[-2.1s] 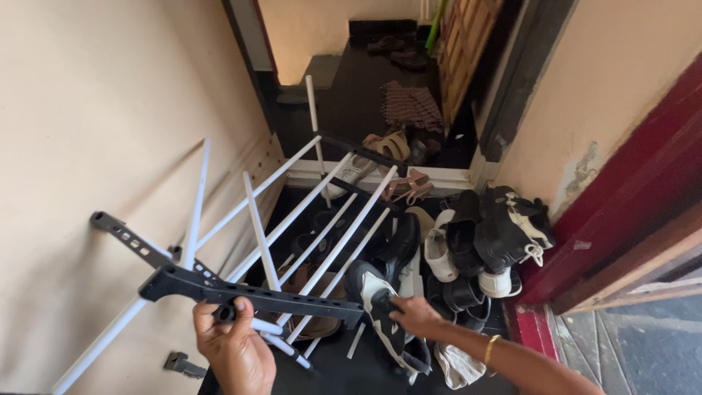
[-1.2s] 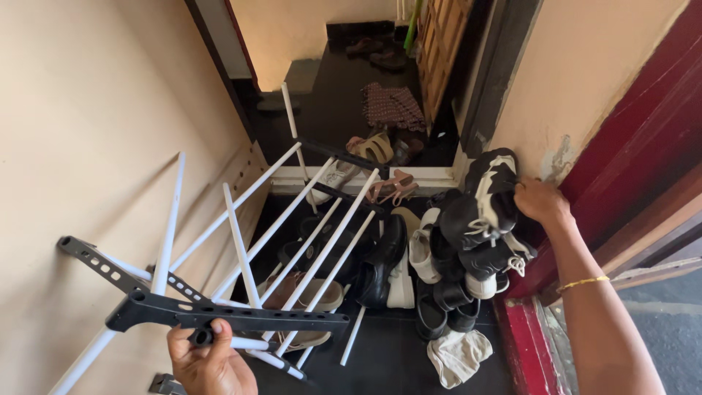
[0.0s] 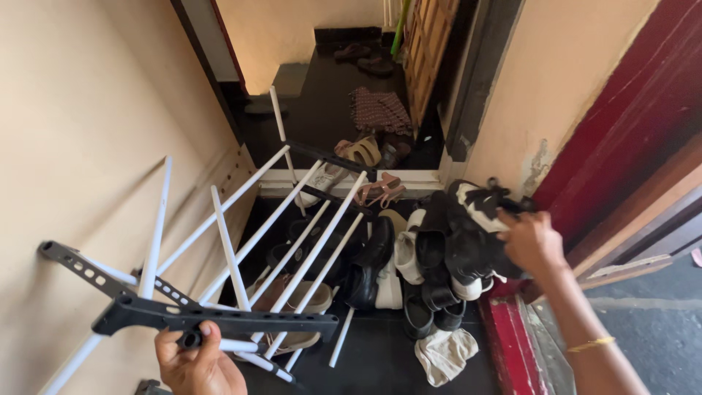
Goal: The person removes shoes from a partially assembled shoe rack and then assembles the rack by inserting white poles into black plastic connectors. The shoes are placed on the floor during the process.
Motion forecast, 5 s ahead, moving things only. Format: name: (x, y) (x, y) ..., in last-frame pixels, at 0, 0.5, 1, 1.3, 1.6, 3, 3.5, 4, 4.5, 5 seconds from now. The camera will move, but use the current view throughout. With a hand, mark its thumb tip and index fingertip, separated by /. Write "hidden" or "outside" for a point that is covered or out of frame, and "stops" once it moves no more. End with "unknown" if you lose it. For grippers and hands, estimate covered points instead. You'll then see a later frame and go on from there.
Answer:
black leather shoe: (370, 263) (370, 263) (370, 263) (361, 253) (356, 279) (384, 213) stops
long white pole: (343, 332) (343, 332) (343, 332) (343, 332) (343, 332) (343, 332) (354, 291) (343, 289) (348, 227) (224, 229)
right hand: (502, 239)/(500, 208) (464, 239)/(479, 193) (364, 304)/(355, 278) (363, 320)/(358, 289) (373, 337)/(368, 321) (349, 339)/(345, 318) (351, 338)/(355, 329) (339, 313)/(337, 319) (360, 272)/(362, 276) (272, 258)/(264, 277)

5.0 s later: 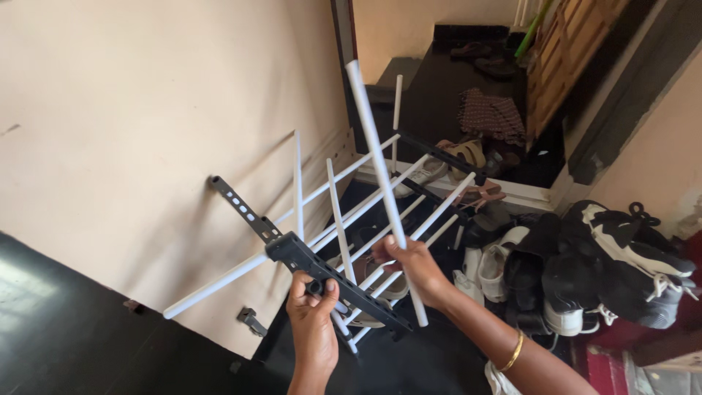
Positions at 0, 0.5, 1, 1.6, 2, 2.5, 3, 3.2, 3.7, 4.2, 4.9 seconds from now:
black connector with attached white poles: (327, 281) (352, 250) (351, 210) (257, 260) (262, 282) (239, 306) (234, 304) (237, 305) (256, 288) (267, 289) (264, 288)
long white pole: (386, 195) (356, 193) (369, 151) (242, 276) (226, 264) (189, 276) hidden hidden hidden (263, 283) (268, 283)
pair of black clogs: (397, 237) (397, 237) (397, 237) (397, 237) (397, 237) (397, 237) (402, 232) (408, 241) (441, 267) (539, 226) (533, 215)
left hand: (336, 282)/(326, 280) (352, 280)/(342, 262) (378, 304)/(359, 273) (294, 273)/(288, 264) (290, 284)/(284, 273) (288, 300)/(277, 292) (267, 306)/(278, 301) (279, 304)/(287, 311) (305, 293)/(293, 273) (310, 291)/(301, 270) (311, 292)/(301, 272)
right hand: (390, 237)/(377, 253) (381, 272)/(369, 264) (389, 249)/(384, 230) (315, 333)/(302, 284) (451, 235)/(455, 247) (426, 281)/(422, 260) (423, 278)/(420, 256) (417, 287)/(419, 258) (440, 280)/(448, 260) (532, 226)/(540, 213) (491, 239)/(498, 217)

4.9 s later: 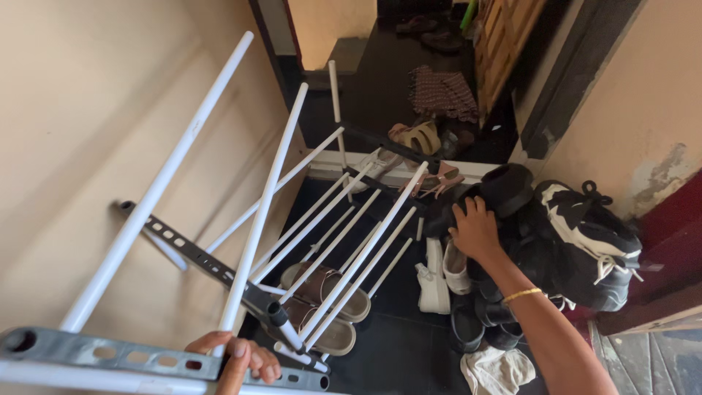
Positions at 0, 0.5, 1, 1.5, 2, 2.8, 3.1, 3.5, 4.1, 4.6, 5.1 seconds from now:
black connector with attached white poles: (170, 362) (169, 357) (156, 381) (172, 364) (188, 375) (156, 381) (149, 392) (153, 391) (162, 390) (170, 380) (173, 371)
long white pole: (143, 383) (120, 373) outside hidden hidden outside outside outside outside hidden hidden
brown two-strap sandal: (316, 328) (316, 328) (316, 334) (351, 341) (472, 341) (379, 382) stops
brown two-strap sandal: (326, 290) (326, 290) (324, 292) (371, 305) (489, 296) outside (412, 389) (447, 382) (437, 384) (519, 358) (674, 192)
left hand: (238, 349)/(221, 328) (234, 348)/(222, 334) (232, 361)/(214, 346) (221, 363)/(225, 361) (237, 356)/(223, 336) (229, 363)/(216, 355) (225, 376)/(210, 361) (226, 377)/(210, 364) (226, 375)/(212, 356) (227, 363)/(218, 353) (235, 354)/(232, 354)
right hand: (451, 232)/(456, 207) (359, 312)/(361, 297) (317, 338)/(313, 316) (355, 345)/(361, 326) (483, 332)/(479, 294) (434, 370)/(435, 337) outside (431, 378)/(441, 346) (425, 385)/(439, 364) (481, 313)/(479, 307) (554, 202)/(567, 185)

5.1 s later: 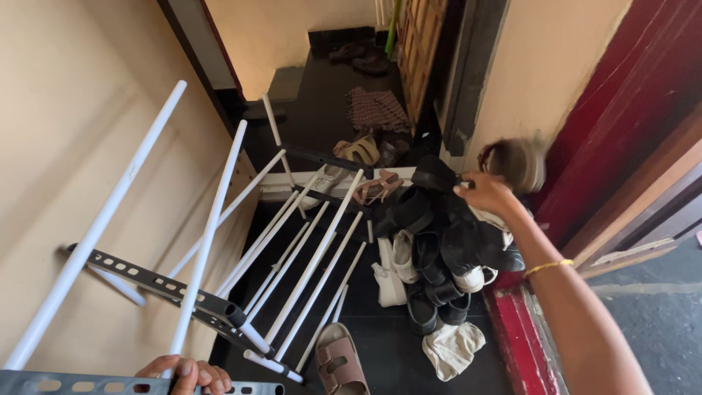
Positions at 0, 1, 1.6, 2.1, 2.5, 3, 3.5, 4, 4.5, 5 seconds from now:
black connector with attached white poles: (126, 386) outside outside (119, 393) (117, 386) (116, 382) (121, 378) (129, 373) (126, 375) (118, 390)
long white pole: hidden outside outside outside outside outside outside (145, 394) outside outside
brown two-strap sandal: (340, 363) (335, 372) (358, 368) (429, 230) (418, 230) (418, 246) (452, 237) (514, 182) (528, 185) (528, 185)
brown two-strap sandal: (512, 166) (463, 164) stops
left hand: (188, 363)/(184, 362) (173, 376)/(156, 364) (174, 381)/(158, 367) (177, 371)/(163, 356) (179, 363)/(166, 360) (181, 361)/(164, 352) (176, 358)/(162, 343) (184, 355)/(174, 353) (187, 355)/(173, 347) (180, 369)/(162, 352)
right hand: (455, 188)/(464, 174) (346, 373)/(344, 346) (370, 353)/(369, 348) (441, 234)/(457, 211) (422, 241)/(437, 212) (437, 230)/(439, 220) (475, 216)/(464, 206) (523, 157)/(508, 145) (461, 175)/(459, 161) (366, 263)/(374, 275)

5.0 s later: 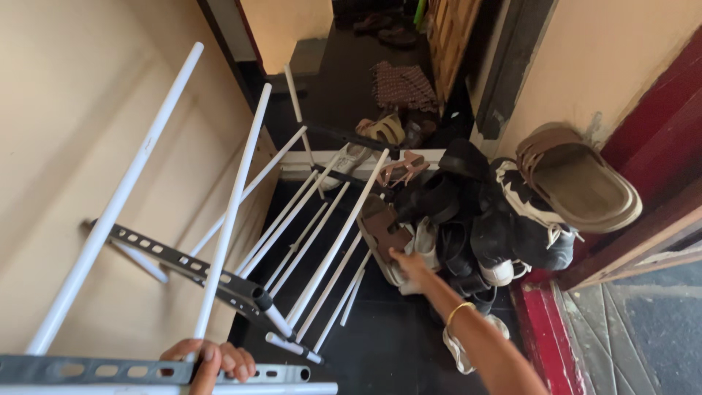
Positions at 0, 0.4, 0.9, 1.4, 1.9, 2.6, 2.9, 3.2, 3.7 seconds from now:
black connector with attached white poles: (148, 371) (152, 370) (156, 364) (151, 364) (152, 359) (142, 350) (141, 353) (136, 358) (140, 364)
long white pole: (159, 391) (212, 385) (267, 380) (162, 385) (140, 379) (130, 367) (123, 372) (118, 379) (10, 380)
brown two-strap sandal: (386, 239) (399, 246) (465, 215) (460, 212) (432, 220) (400, 257) (412, 327) (410, 339) (409, 334)
left hand: (209, 352)/(191, 336) (207, 348)/(198, 336) (212, 344)/(205, 332) (210, 345)/(194, 336) (209, 339)/(195, 332) (198, 334)/(187, 324) (196, 335)/(184, 325) (194, 340)/(183, 330) (203, 347)/(186, 330)
right hand: (390, 249)/(398, 262) (405, 229)/(404, 232) (485, 195)/(479, 199) (481, 200)/(474, 204) (396, 223)/(401, 211) (394, 278)/(398, 271) (405, 336)/(407, 332) (396, 329)/(398, 326) (356, 320)/(340, 307)

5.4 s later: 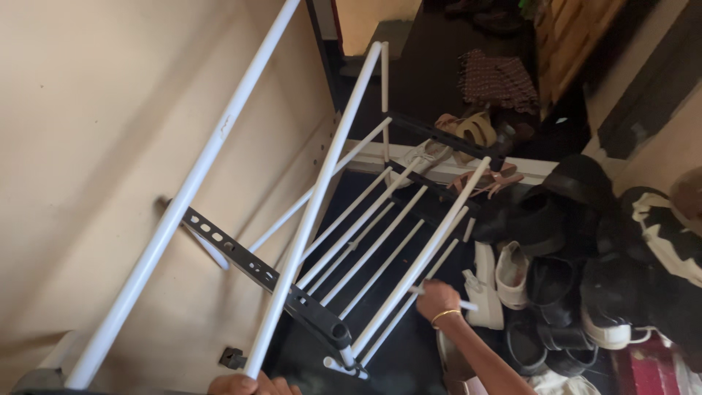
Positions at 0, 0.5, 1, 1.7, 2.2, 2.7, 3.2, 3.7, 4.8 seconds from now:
partly assembled shoe rack frame: (356, 250) (348, 251) (346, 255) (364, 291) (343, 371) (314, 342) (331, 311) outside outside
short white pole: (444, 298) (480, 244) (465, 225) (477, 198) (429, 263) (408, 244) (424, 217) (312, 275) (292, 248)
right hand: (422, 292)/(422, 287) (473, 216)/(464, 225) (453, 208)/(452, 204) (455, 184)/(448, 177) (404, 275)/(396, 266) (393, 248)/(391, 243) (411, 226)/(411, 221) (283, 322)/(286, 266) (291, 305)/(299, 285)

